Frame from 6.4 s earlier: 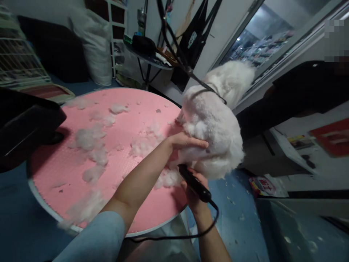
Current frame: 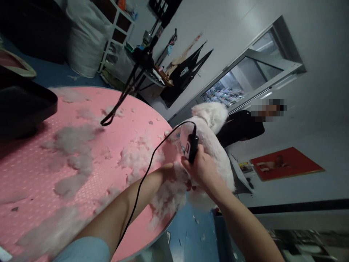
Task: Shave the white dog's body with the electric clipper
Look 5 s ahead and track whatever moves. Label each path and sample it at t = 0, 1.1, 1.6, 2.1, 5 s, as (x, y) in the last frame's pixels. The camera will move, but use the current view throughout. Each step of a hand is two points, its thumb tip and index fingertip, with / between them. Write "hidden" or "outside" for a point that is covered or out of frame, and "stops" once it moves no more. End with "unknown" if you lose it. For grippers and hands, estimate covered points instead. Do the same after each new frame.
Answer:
black corded electric clipper: (192, 146) (212, 149) (191, 163) (209, 189) (202, 192)
right hand: (187, 156)/(193, 150) (199, 157)/(209, 151) (184, 169)/(187, 159) (194, 186)/(195, 179) (183, 186)/(188, 179)

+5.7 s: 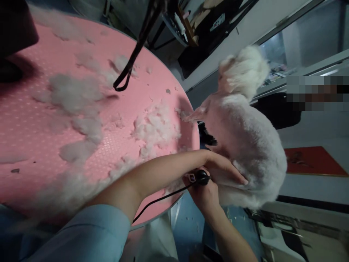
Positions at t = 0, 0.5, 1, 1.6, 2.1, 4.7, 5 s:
black corded electric clipper: (197, 178) (195, 191) (225, 219) (256, 235) (231, 218) hidden (210, 236)
right hand: (189, 176)/(194, 169) (188, 186)/(192, 178) (225, 224)/(225, 212) (242, 218)/(259, 222) (228, 212)/(227, 201) unknown

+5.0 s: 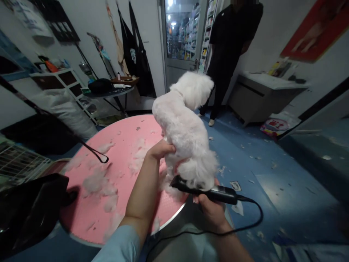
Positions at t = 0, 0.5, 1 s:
black corded electric clipper: (206, 191) (191, 176) (188, 176)
left hand: (177, 149)/(183, 139) (176, 144)/(180, 136) (180, 139)/(185, 130)
right hand: (197, 191)/(203, 176) (173, 177)/(179, 166) (168, 180)/(176, 172)

